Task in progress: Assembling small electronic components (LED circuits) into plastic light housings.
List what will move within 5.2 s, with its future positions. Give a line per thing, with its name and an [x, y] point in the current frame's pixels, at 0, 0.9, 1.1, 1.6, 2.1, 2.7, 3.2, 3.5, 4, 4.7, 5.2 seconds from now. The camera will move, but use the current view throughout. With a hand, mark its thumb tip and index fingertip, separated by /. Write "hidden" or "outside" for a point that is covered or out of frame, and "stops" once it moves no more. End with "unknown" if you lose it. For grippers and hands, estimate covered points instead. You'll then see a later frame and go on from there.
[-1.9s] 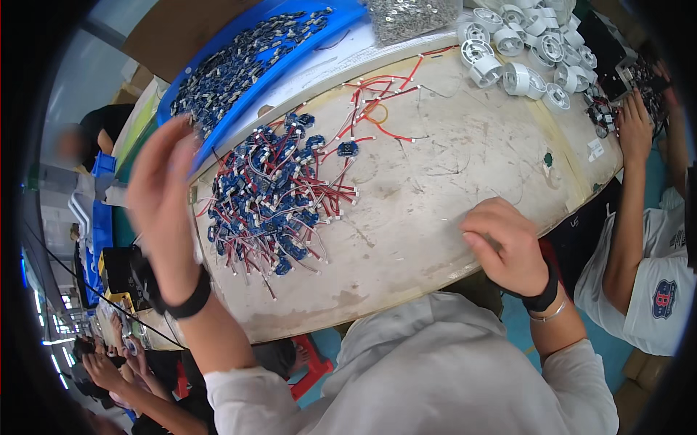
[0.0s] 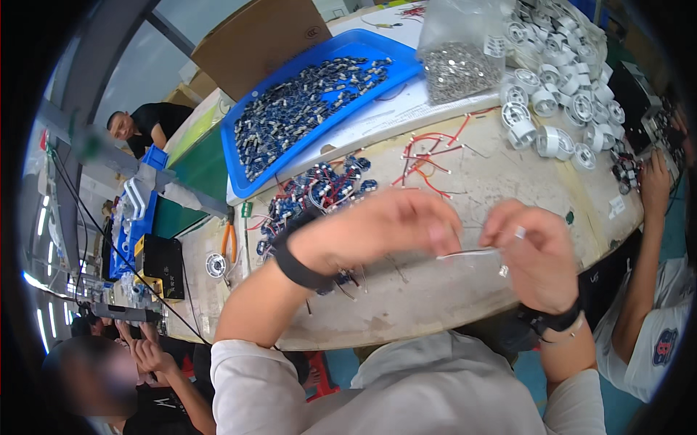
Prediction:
white round plastic housing with black center: hidden hidden hidden [521, 164] [521, 164] [521, 164] [521, 164] [521, 164] [521, 164] [521, 164] [527, 188]
small blue circuit board: hidden hidden [353, 87] [451, 260] [463, 281] [471, 290] [473, 295] [469, 284] [461, 285] [429, 263] [422, 264]
red and white wire with connectors: [474, 253] [494, 246] [494, 258] [483, 274] [495, 289] [507, 304] [507, 299] [497, 291] [496, 291] [473, 275] [465, 277]
blue circuit board with red and black leads: hidden hidden hidden [543, 193] [543, 193] [543, 193] [543, 193] [543, 193] [543, 193] [538, 192] [515, 223]
left hand: [432, 210]/[442, 209] [326, 98]/[322, 96] [349, 97]/[352, 88] [449, 262]/[452, 248] [460, 291]/[460, 276] [466, 300]/[465, 284] [469, 302]/[470, 287] [465, 294]/[468, 281] [461, 293]/[461, 279] [427, 265]/[428, 255] [419, 264]/[423, 256]
right hand: [502, 241]/[491, 234] [499, 255]/[493, 250] [495, 267]/[491, 257] [463, 278]/[467, 273] [474, 294]/[477, 291] [484, 305]/[492, 303] [483, 302]/[487, 302] [475, 294]/[480, 296] [475, 293]/[477, 293] [547, 191]/[537, 179] [524, 229]/[521, 219]

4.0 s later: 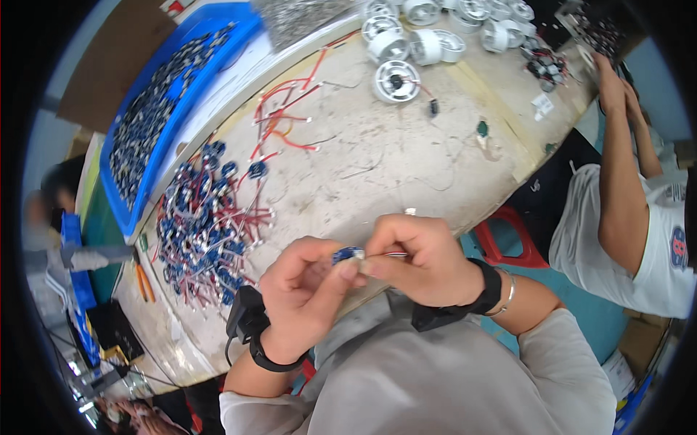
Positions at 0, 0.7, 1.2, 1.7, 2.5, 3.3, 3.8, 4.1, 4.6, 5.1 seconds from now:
white round plastic housing with black center: [396, 82] [396, 82] [404, 108] [359, 178] [360, 193] [339, 239] [351, 233] [352, 243] [351, 239] [379, 195]
small blue circuit board: [347, 257] [307, 237] [293, 243] [290, 242] hidden hidden hidden hidden hidden hidden
red and white wire with connectors: [393, 254] [362, 243] [360, 247] [342, 260] [359, 252] stops
blue circuit board with red and black leads: [433, 108] [432, 109] [408, 154] [379, 231] [343, 234] [331, 280] hidden hidden hidden [346, 239]
left hand: [351, 267]/[346, 249] [304, 242]/[303, 229] [294, 245]/[296, 233] [292, 245]/[285, 229] [354, 234]/[339, 195] [358, 229]/[352, 188] [346, 230]/[337, 203] [347, 234]/[344, 215] [329, 229]/[332, 213] [347, 252]/[345, 217]
right hand: [370, 262]/[374, 259] [444, 106]/[426, 95] [420, 158]/[414, 147] [393, 228]/[384, 217] [389, 212]/[359, 163] [378, 252]/[347, 205] [382, 249]/[365, 193] [383, 258]/[354, 207] [387, 252]/[363, 203] [398, 221]/[402, 152]

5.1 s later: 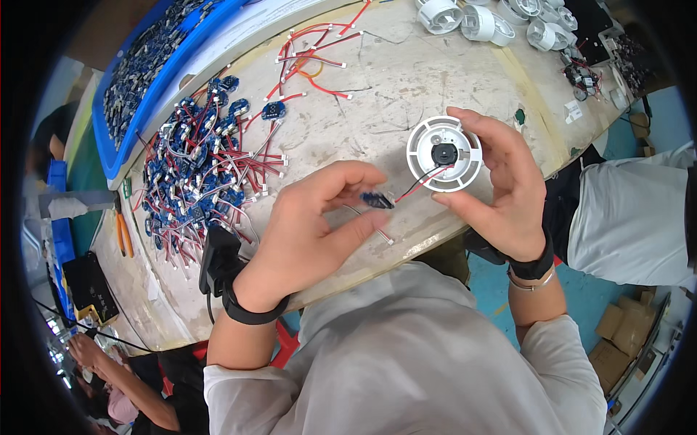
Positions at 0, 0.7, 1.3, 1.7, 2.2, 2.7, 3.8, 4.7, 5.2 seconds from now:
white round plastic housing with black center: [444, 153] [445, 169] [427, 180] [338, 196] [215, 178] [205, 193] [232, 178] [299, 183] [377, 163]
blue circuit board with red and black leads: [377, 200] [368, 183] [366, 188] [306, 191] [163, 190] [169, 213] [210, 195] [271, 199] [367, 192]
red and white wire with connectors: hidden hidden hidden hidden hidden hidden [286, 89] [411, 154] [385, 179]
left hand: [376, 216]/[381, 176] [350, 182]/[362, 149] [343, 172]/[361, 184] [274, 186]/[296, 176] [139, 204]/[154, 169] [142, 225]/[156, 183] [190, 206]/[195, 177] [246, 191]/[266, 178] [348, 181]/[357, 167]
right hand: [440, 190]/[463, 116] [439, 208]/[468, 141] [427, 211]/[439, 150] [437, 195]/[436, 145] [362, 187]/[356, 171] [318, 43]/[313, 39] [300, 79]/[297, 75] [398, 107]/[377, 101] [398, 180]/[400, 169]

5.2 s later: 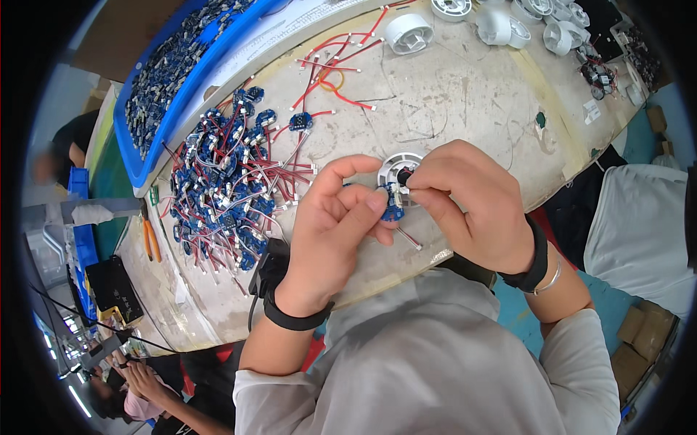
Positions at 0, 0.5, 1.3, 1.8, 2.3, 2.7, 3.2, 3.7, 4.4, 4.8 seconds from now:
white round plastic housing with black center: [401, 174] [411, 175] [412, 171] [411, 177] [407, 178] [403, 195] [389, 187] [374, 210] [149, 298] hidden
blue circuit board with red and black leads: [392, 202] [398, 215] [392, 195] [390, 199] [395, 204] [402, 221] [397, 217] [345, 239] [138, 299] hidden
red and white wire with connectors: [409, 190] [420, 193] [435, 197] [437, 204] [440, 205] [447, 220] [442, 220] [399, 237] [141, 278] hidden
left hand: [374, 192]/[382, 178] [387, 212]/[395, 198] [390, 210]/[392, 176] [391, 210]/[387, 175] [396, 221]/[395, 185] [401, 236]/[402, 202] [394, 237]/[397, 201] [328, 258]/[328, 225] [137, 302]/[133, 297] [157, 266]/[144, 258]
right hand: [422, 190]/[423, 180] [419, 213]/[416, 197] [423, 206]/[421, 198] [426, 207]/[426, 201] [428, 210]/[426, 205] [425, 222]/[425, 225] [423, 231]/[420, 230] [414, 246]/[417, 228] [471, 205]/[471, 201] [446, 222]/[450, 211]

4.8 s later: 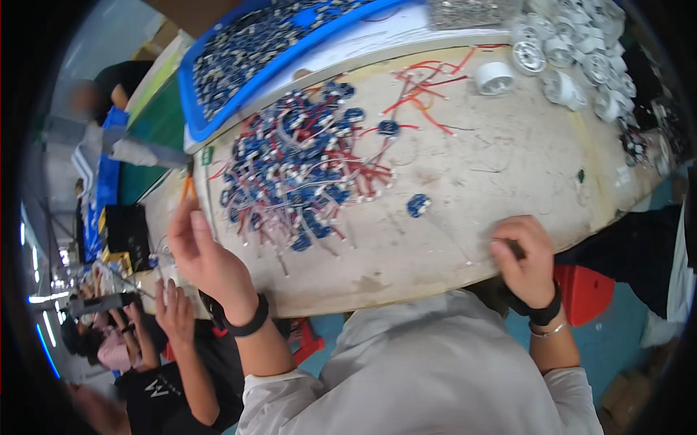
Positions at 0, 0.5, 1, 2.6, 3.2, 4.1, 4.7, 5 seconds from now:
small blue circuit board: [418, 204] [424, 202] hidden [379, 180] stops
red and white wire with connectors: [449, 236] [446, 225] [426, 180] [416, 197] stops
left hand: [210, 216]/[196, 203] [407, 239]/[415, 207] [394, 200]/[393, 176] [332, 231]/[309, 180] [341, 200]/[316, 154] [338, 258]/[309, 228] [340, 264]/[321, 242] [339, 265]/[323, 249]
right hand: [495, 246]/[502, 237] [463, 254]/[470, 243] [508, 228]/[515, 221] [506, 228]/[512, 226] [509, 223]/[515, 221] [509, 228]/[511, 222] [512, 226]/[516, 223] [520, 224]/[517, 221]

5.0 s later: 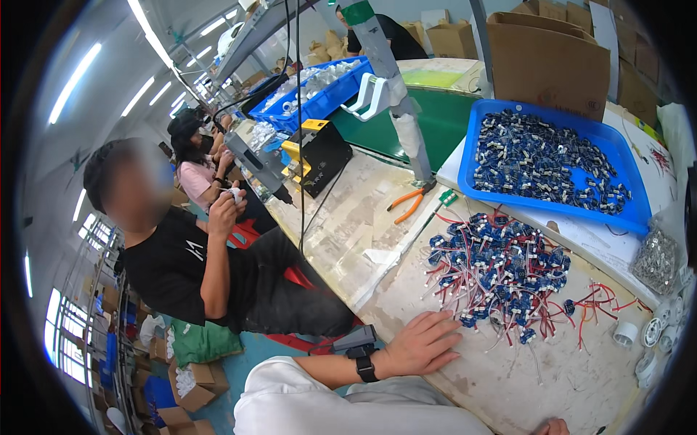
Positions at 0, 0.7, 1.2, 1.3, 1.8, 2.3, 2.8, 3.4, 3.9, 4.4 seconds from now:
left hand: [453, 354]/[458, 337] [453, 355]/[460, 334] [452, 357]/[459, 334] [451, 358]/[458, 335] [436, 347]/[444, 325] [508, 353]/[538, 343] [533, 327]/[548, 313] [542, 321]/[560, 307] [495, 362]/[517, 345] [518, 352]/[539, 337]
right hand: [552, 424]/[552, 421] [547, 424]/[550, 423] [546, 427]/[550, 425] [548, 423]/[550, 422] [535, 423]/[541, 423] [539, 425]/[546, 420] [539, 424]/[545, 420] [548, 425]/[552, 421] [547, 418]/[551, 417] [538, 430]/[544, 428]

